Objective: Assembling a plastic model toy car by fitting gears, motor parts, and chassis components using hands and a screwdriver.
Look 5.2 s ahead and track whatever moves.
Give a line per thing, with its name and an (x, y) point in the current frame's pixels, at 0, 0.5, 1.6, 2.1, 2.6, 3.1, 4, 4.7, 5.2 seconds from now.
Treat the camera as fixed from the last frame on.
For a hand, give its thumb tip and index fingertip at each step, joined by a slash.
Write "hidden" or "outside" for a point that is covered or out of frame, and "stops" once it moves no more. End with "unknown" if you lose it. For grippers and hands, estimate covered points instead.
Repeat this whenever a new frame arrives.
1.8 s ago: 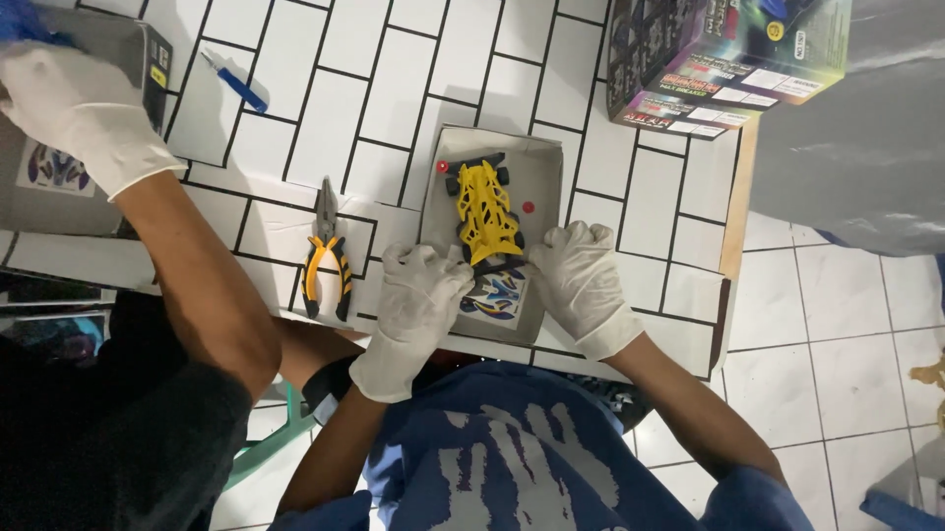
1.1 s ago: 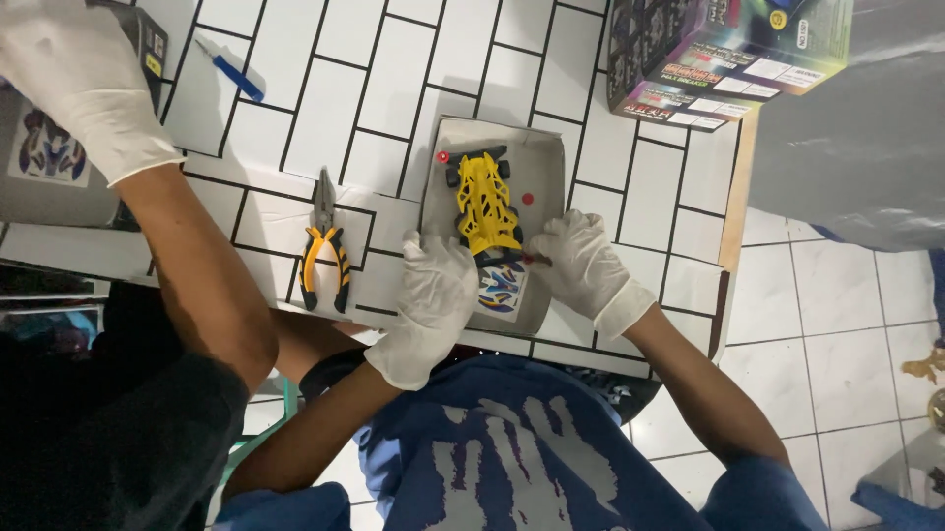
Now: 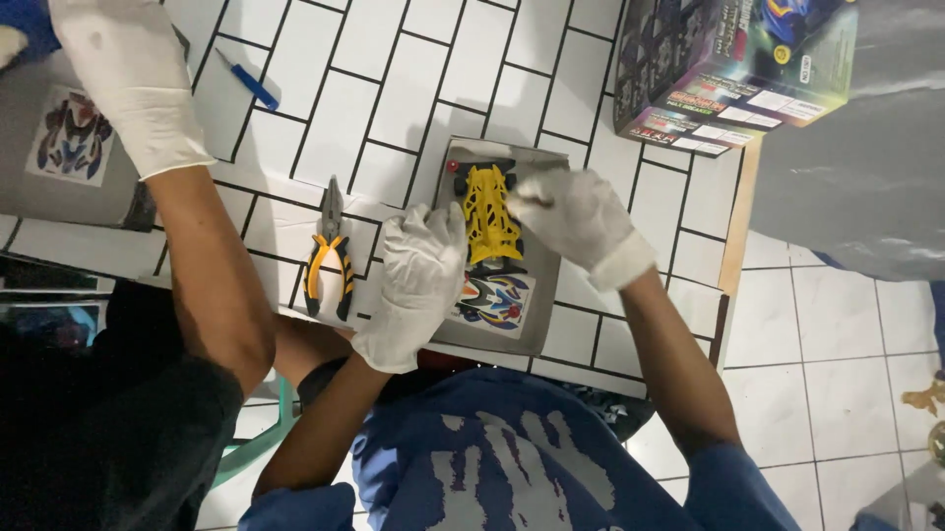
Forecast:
yellow car body shell: (489, 215) (501, 240) (487, 234) (484, 243) (476, 240) (474, 256) (563, 220) (598, 272) (590, 287)
black toy car chassis: (489, 221) (489, 221) (489, 221) (489, 221) (489, 221) (489, 221) (489, 221) (584, 222) (584, 239)
gray cardboard box tray: (498, 246) (498, 246) (498, 246) (498, 246) (498, 246) (498, 246) (502, 249) (562, 223) (549, 248)
small yellow plastic part: hidden hidden (511, 298) (508, 295) (506, 292) (531, 310) (489, 301) hidden hidden
small dark screwdriver: (533, 201) hidden (551, 278) (535, 283) hidden hidden hidden hidden hidden
left hand: (478, 249)/(465, 210) (494, 266)/(498, 230) (508, 270)/(473, 227) (508, 260)/(497, 237) (503, 257)/(487, 234) (486, 259)/(465, 222) (444, 263)/(426, 233) (528, 235)/(538, 197) (516, 268)/(503, 219)
right hand: (504, 206)/(528, 222) (457, 175)/(461, 168) (534, 299)/(530, 282) (490, 294)/(507, 293) (508, 298)/(538, 314) (543, 299)/(577, 323) (556, 250)/(591, 207) (619, 281)/(614, 243) (599, 285)/(591, 260)

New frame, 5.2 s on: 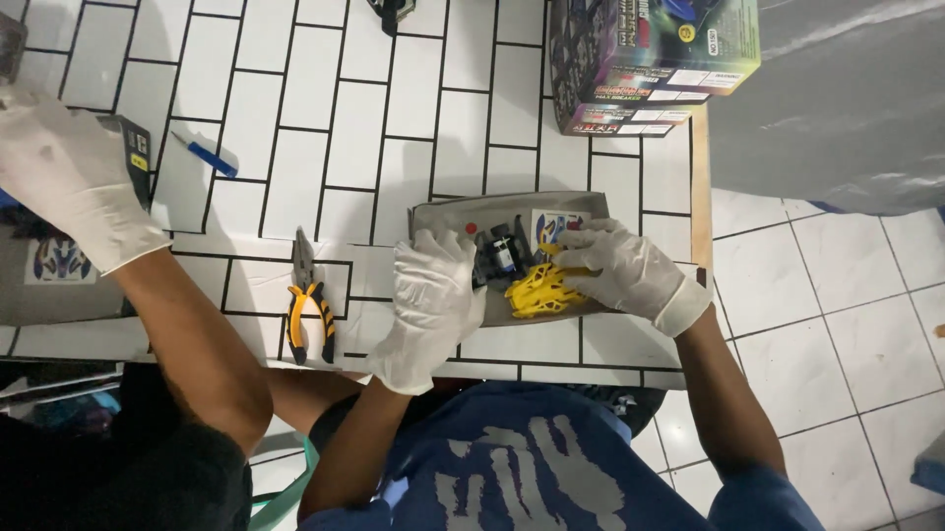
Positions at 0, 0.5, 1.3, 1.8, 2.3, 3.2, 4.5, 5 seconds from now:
yellow car body shell: (543, 291) (556, 269) stops
black toy car chassis: (499, 254) (507, 269) (484, 262) (472, 264) (454, 236) (455, 229) (457, 239) (431, 244)
small dark screwdriver: hidden hidden (514, 267) (513, 282) (523, 281) (485, 277) (473, 285) (479, 271)
left hand: (484, 282)/(461, 237) (490, 286)/(483, 218) (467, 256)/(471, 244) (479, 248)/(481, 244) (434, 228)/(443, 220) (454, 245)/(460, 235) (427, 242)/(441, 238) (423, 232)/(432, 213)
right hand: (565, 284)/(554, 261) (533, 246)/(537, 234) (484, 268)/(492, 247) (489, 274)/(490, 269) (482, 276)/(492, 268) (468, 272)/(461, 258) (453, 269)/(453, 269) (451, 257)/(452, 235)

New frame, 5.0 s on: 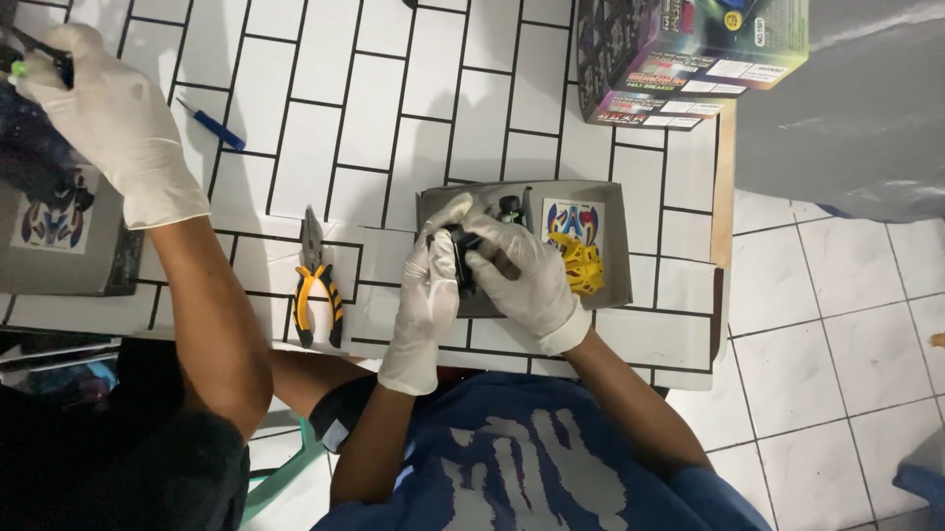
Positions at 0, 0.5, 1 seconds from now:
black toy car chassis: (475, 236) (491, 239) (523, 215)
small dark screwdriver: (501, 263) (540, 247) (572, 234)
left hand: (442, 219)/(454, 200) (473, 242)/(467, 180) (465, 232)/(451, 204)
right hand: (472, 247)/(474, 223) (493, 241)/(497, 212) (552, 224)/(551, 212)

